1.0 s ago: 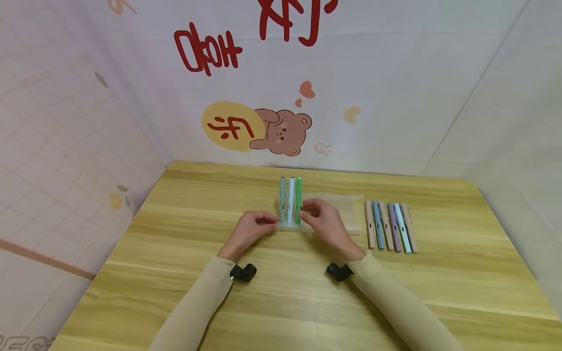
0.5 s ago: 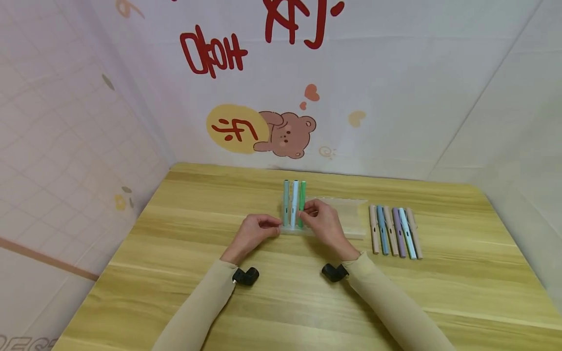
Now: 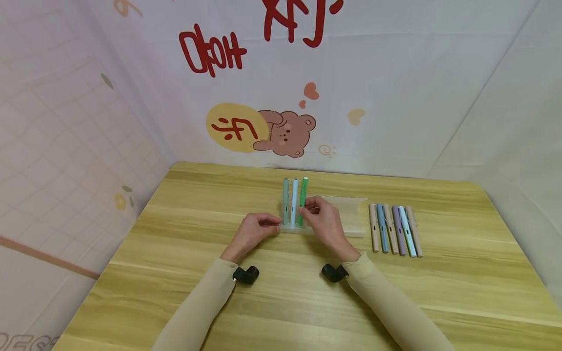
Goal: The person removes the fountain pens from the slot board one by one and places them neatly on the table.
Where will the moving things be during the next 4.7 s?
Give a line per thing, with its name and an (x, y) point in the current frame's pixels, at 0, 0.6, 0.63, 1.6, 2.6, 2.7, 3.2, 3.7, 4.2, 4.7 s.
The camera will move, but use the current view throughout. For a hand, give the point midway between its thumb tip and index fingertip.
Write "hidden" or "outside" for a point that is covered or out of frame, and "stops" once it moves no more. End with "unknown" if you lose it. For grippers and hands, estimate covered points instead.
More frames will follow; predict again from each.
bright green fountain pen: (303, 202) (308, 198) (308, 198) (339, 204) (367, 202) (369, 202) (389, 206) (412, 213) (429, 220) (428, 228)
right hand: (301, 207) (306, 204) (307, 205) (336, 211) (367, 205) (371, 205) (390, 210) (415, 216) (431, 221) (432, 228)

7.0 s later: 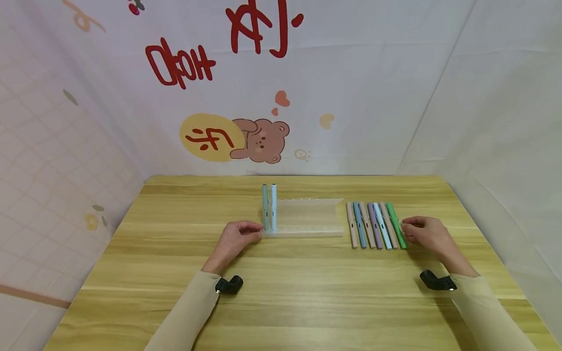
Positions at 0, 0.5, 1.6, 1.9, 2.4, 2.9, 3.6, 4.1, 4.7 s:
light blue fountain pen: (274, 209) (274, 209) (274, 209) (274, 209) (274, 209) (274, 207) (275, 202) (292, 196) (307, 198)
right hand: (404, 225) (393, 215) (314, 220) (296, 222) (278, 215) (272, 212) (273, 204) (290, 199) (306, 200)

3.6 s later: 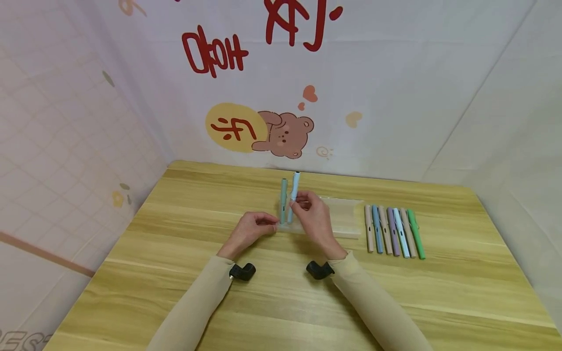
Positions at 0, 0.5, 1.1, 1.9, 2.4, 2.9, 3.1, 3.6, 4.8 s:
light blue fountain pen: (293, 197) (311, 193) (327, 197) (354, 205) (382, 209) (407, 218) (412, 207) (426, 217) (433, 232)
right hand: (292, 199) (309, 196) (325, 199) (353, 207) (380, 210) (406, 216) (412, 211) (427, 216) (431, 230)

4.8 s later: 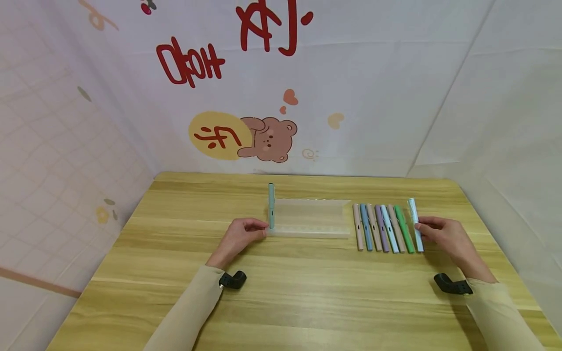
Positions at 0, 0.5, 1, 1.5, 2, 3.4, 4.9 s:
light blue fountain pen: (416, 224) (425, 213) (423, 225) (428, 227) (400, 223) stops
right hand: (419, 224) (417, 222) (417, 226) (417, 225) (422, 225) (372, 215) (294, 218)

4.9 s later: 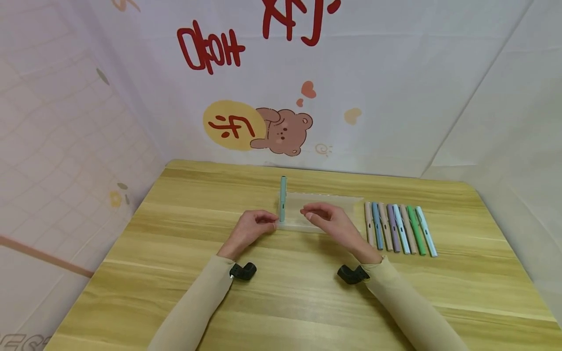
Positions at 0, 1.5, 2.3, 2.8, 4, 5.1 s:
gray-teal fountain pen: (283, 199) (282, 200) (289, 193) (308, 196) (378, 202) (428, 212)
right hand: (304, 213) (280, 210) (287, 201) (306, 204) (379, 210) (432, 219)

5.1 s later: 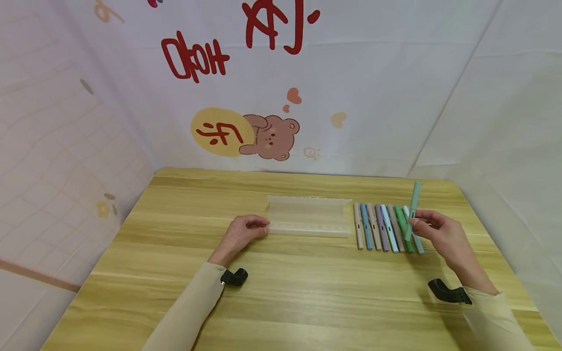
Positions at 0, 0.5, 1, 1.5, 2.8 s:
gray-teal fountain pen: (413, 212) (424, 218) (421, 227) (420, 230) hidden
left hand: (268, 228) (267, 229) (268, 228) (268, 228) (257, 206)
right hand: (417, 219) (428, 226) (428, 230) (426, 233) (382, 198)

